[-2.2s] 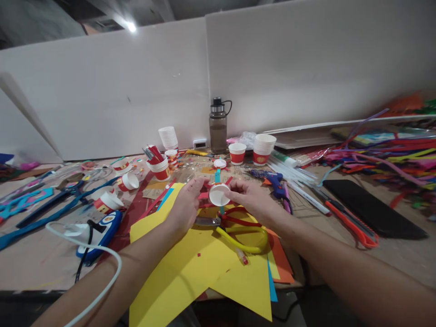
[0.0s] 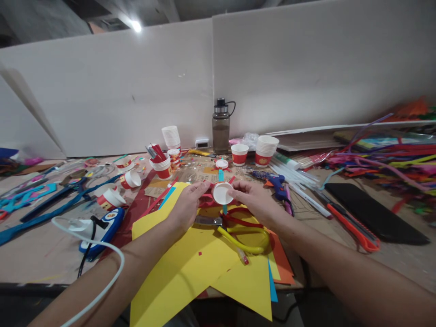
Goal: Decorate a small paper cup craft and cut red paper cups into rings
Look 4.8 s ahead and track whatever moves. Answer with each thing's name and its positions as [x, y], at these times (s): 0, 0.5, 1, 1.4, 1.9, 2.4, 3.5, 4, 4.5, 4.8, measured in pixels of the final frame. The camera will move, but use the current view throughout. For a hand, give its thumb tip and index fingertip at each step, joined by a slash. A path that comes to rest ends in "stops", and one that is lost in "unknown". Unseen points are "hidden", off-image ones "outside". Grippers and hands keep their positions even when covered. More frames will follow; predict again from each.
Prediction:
small red and white paper cup craft: [223, 193] [222, 192] [215, 185] [214, 192] [218, 197] [218, 197] [216, 194] [206, 186] [198, 175] [199, 180]
blue hot glue gun: [277, 183] [277, 183] [277, 183] [277, 183] [277, 183] [277, 183] [274, 179] [278, 158] [264, 165] [260, 170]
left hand: [210, 182]/[216, 188] [214, 184]/[218, 190] [214, 188]/[211, 186] [206, 194]/[212, 189] [206, 196]/[216, 191] [206, 197]/[217, 191] [205, 196]/[212, 189] [204, 188]/[201, 181] [201, 180]/[197, 177] [204, 183]/[198, 175]
right hand: [227, 191]/[226, 193] [228, 190]/[227, 193] [235, 181]/[233, 178] [265, 173]/[266, 175] [233, 218]/[219, 193] [230, 221]/[218, 191] [269, 186]/[278, 187] [278, 175]/[278, 173] [261, 184]/[260, 183] [259, 187]/[256, 186]

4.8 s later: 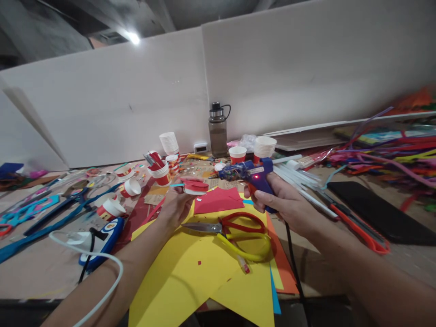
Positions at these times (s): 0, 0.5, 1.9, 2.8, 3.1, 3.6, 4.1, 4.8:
small red and white paper cup craft: [196, 186] [196, 190] [197, 193] [199, 182] [200, 182] [200, 182] [201, 184] [202, 197]
blue hot glue gun: [255, 174] [255, 176] [255, 178] [261, 181] stops
thin red paper strip: hidden hidden hidden hidden hidden hidden [235, 194] [228, 184]
right hand: [255, 192]/[252, 190] [254, 194]/[252, 192] [255, 194]/[249, 189] [262, 185]/[267, 188] [241, 196]/[239, 193] [238, 200]/[241, 203] [241, 195]/[241, 200] [229, 184]/[231, 183]

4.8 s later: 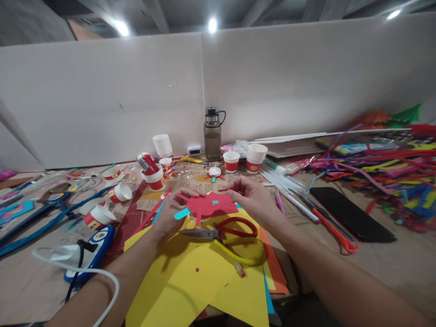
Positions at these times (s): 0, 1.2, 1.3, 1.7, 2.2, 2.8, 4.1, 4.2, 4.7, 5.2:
small red and white paper cup craft: [201, 205] [200, 207] [200, 207] [200, 191] [204, 192] [205, 197] [206, 205] [206, 205] [201, 197] [204, 191]
thin red paper strip: [225, 192] [212, 206] [212, 206] [216, 196] [216, 200] [217, 197] hidden hidden hidden hidden
left hand: [198, 205]/[195, 197] [199, 208]/[195, 196] [199, 205]/[194, 197] [201, 197]/[198, 194] [204, 198]/[202, 195] [205, 202]/[202, 196] [202, 205]/[198, 197] [203, 206]/[199, 197] [202, 202]/[199, 196] [203, 198]/[202, 193]
right hand: [226, 192]/[228, 191] [222, 209]/[218, 208] [221, 210]/[217, 207] [219, 207]/[214, 191] [218, 204]/[212, 197] [218, 204]/[214, 200] [226, 207]/[220, 208] [227, 208]/[221, 209] [224, 208]/[215, 194] [219, 205]/[211, 191]

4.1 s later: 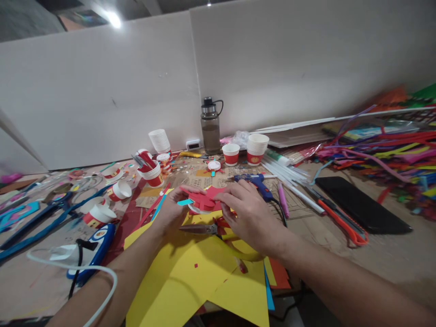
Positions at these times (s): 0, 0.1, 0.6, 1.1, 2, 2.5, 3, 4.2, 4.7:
small red and white paper cup craft: [202, 201] [202, 201] [197, 193] [200, 186] [199, 184] [200, 184] [201, 184] [197, 202] [200, 203]
left hand: [199, 201]/[195, 193] [199, 201]/[195, 193] [199, 198]/[196, 192] [199, 193]/[199, 189] [198, 191]/[196, 189] [197, 192]/[198, 188] [199, 192]/[198, 190] [194, 200]/[190, 190] [197, 202]/[192, 192]
right hand: [223, 203]/[217, 203] [224, 203]/[218, 204] [221, 203]/[211, 189] [216, 201]/[207, 186] [218, 195]/[209, 186] [225, 184]/[219, 177] [225, 184]/[218, 175] [229, 201]/[216, 196] [225, 210]/[211, 205]

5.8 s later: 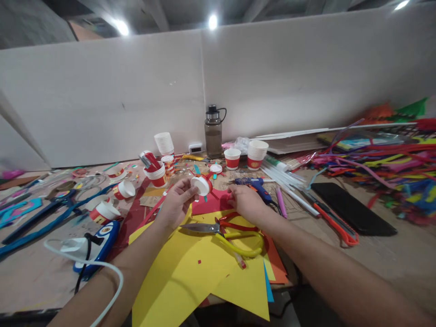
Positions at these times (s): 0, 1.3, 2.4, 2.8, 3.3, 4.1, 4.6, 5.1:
small red and white paper cup craft: [200, 185] [195, 185] [198, 190] [197, 192] [196, 191] [201, 201] stops
blue hot glue gun: [256, 184] [256, 184] [252, 183] [253, 183] [254, 161] [244, 174] stops
left hand: [197, 188]/[196, 181] [194, 187]/[192, 186] [195, 192]/[192, 188] [195, 193]/[194, 189] [195, 191]/[190, 184] [198, 202]/[195, 189] stops
right hand: [231, 201]/[228, 196] [233, 204]/[231, 205] [253, 184]/[261, 183] [256, 191]/[258, 189] [251, 178]/[251, 171] [246, 188]/[241, 186] stops

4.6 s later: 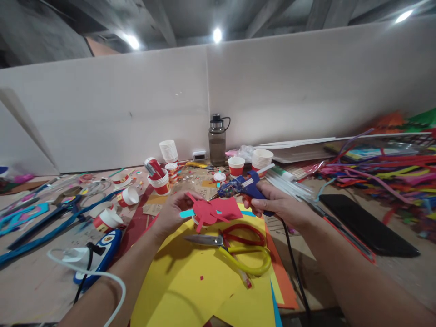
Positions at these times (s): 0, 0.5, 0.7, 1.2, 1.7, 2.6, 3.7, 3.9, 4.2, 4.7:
small red and white paper cup craft: [205, 213] [205, 212] [205, 212] [206, 212] [206, 213] [205, 208] [207, 209] [207, 211] [209, 215] [211, 221]
blue hot glue gun: [248, 185] [247, 186] [246, 187] [247, 187] [247, 187] [257, 185] [261, 191] stops
thin red paper strip: hidden hidden hidden hidden hidden hidden [230, 208] [229, 200] [227, 198] [221, 206]
left hand: [203, 214]/[201, 200] [204, 213]/[200, 200] [203, 214]/[200, 200] [204, 214]/[200, 201] [204, 215]/[200, 201] [199, 208]/[199, 197] [204, 211]/[201, 199] [204, 213]/[202, 201] [207, 216]/[203, 203] [209, 221]/[207, 209]
right hand: [251, 199]/[246, 197] [250, 201]/[245, 199] [249, 203]/[245, 200] [249, 202]/[247, 200] [249, 203]/[245, 199] [256, 191]/[260, 192] [236, 212]/[236, 215] [234, 204]/[233, 203] [231, 198]/[228, 198] [223, 206]/[222, 208]

